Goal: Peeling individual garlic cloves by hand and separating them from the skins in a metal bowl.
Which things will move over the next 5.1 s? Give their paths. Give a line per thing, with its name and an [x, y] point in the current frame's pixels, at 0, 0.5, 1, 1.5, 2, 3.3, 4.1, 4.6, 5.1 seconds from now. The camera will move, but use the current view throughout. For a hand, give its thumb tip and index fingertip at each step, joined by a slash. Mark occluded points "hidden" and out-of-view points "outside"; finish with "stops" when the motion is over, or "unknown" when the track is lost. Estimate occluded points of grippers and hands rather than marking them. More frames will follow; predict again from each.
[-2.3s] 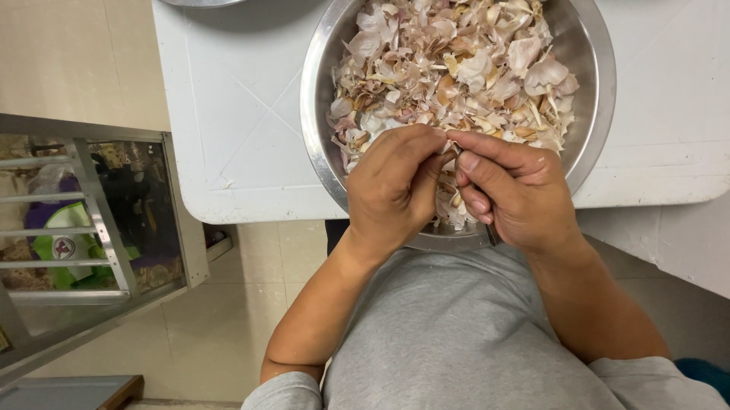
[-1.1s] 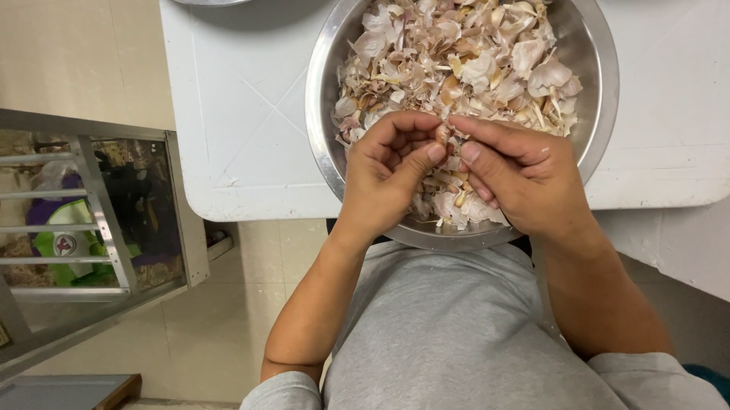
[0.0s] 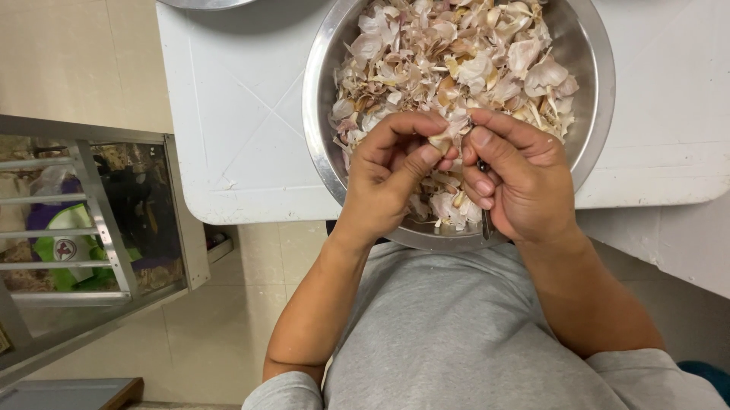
garlic clove: [441, 139] [432, 129] [438, 130] [434, 137] [437, 135] [422, 143] [436, 151] [436, 154] [422, 143]
small metal paring knife: [484, 180] [479, 190] [473, 200] hidden hidden hidden [484, 200] [479, 210] hidden
left hand: [436, 144]/[438, 124] [428, 134]/[425, 115] [440, 141]/[430, 122] [437, 144]/[425, 121] [437, 144]/[425, 125] [428, 148]/[425, 130] [433, 152]/[430, 135] [445, 171]/[435, 124] [431, 162]/[430, 124]
right hand: [480, 137]/[472, 112] [461, 148]/[456, 110] [454, 151]/[450, 118] [480, 131]/[475, 93] [457, 150]/[450, 118] [477, 131]/[473, 105] [461, 159]/[448, 137] [459, 167]/[447, 145] [492, 130]/[487, 99]

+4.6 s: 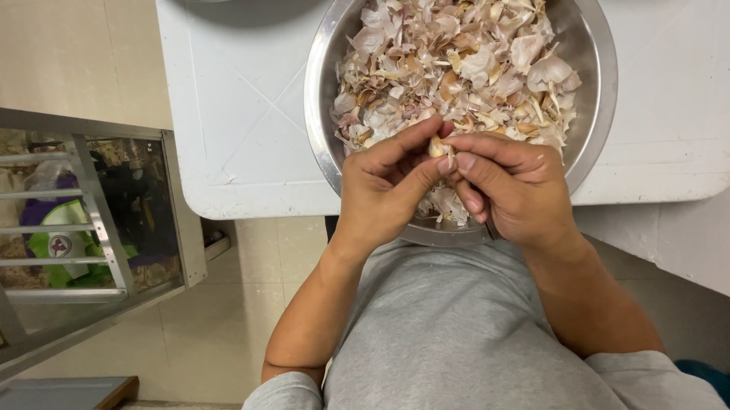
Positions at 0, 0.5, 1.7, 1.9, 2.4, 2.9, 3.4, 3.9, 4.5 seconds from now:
garlic clove: [439, 148] [425, 137] [433, 136] [442, 137] [447, 145] [427, 133] [441, 141] [443, 140] [438, 135]
small metal paring knife: [481, 205] hidden hidden hidden [484, 200] [507, 171] [487, 191] [478, 198] [470, 181]
left hand: [448, 166]/[438, 119] [434, 156]/[433, 118] [433, 147]/[428, 131] [442, 148]/[434, 136] [451, 158]/[437, 155] [426, 142]/[428, 118] [439, 148]/[433, 123] [438, 145]/[440, 132] [439, 146]/[436, 123]
right hand: [462, 161]/[450, 140] [495, 125]/[490, 94] [474, 156]/[467, 116] [459, 157]/[450, 121] [463, 152]/[446, 128] [501, 123]/[496, 95] [468, 147]/[457, 122] [459, 153]/[450, 122] [459, 155]/[448, 121]

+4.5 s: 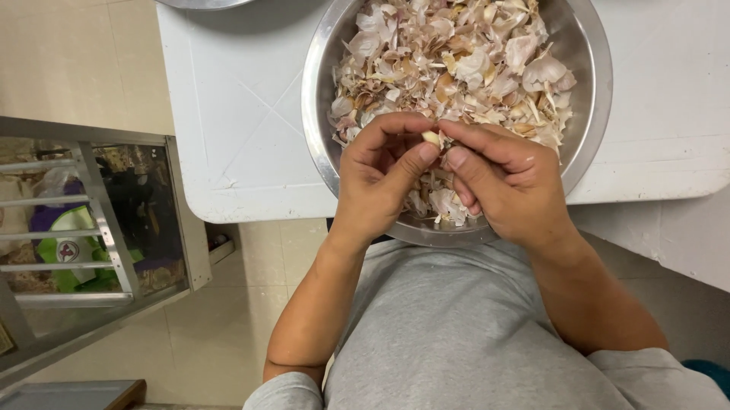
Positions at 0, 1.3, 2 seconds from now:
left hand: [433, 149]/[430, 126] outside outside
right hand: [453, 157]/[442, 123] [527, 123]/[518, 92] [666, 43]/[651, 30]

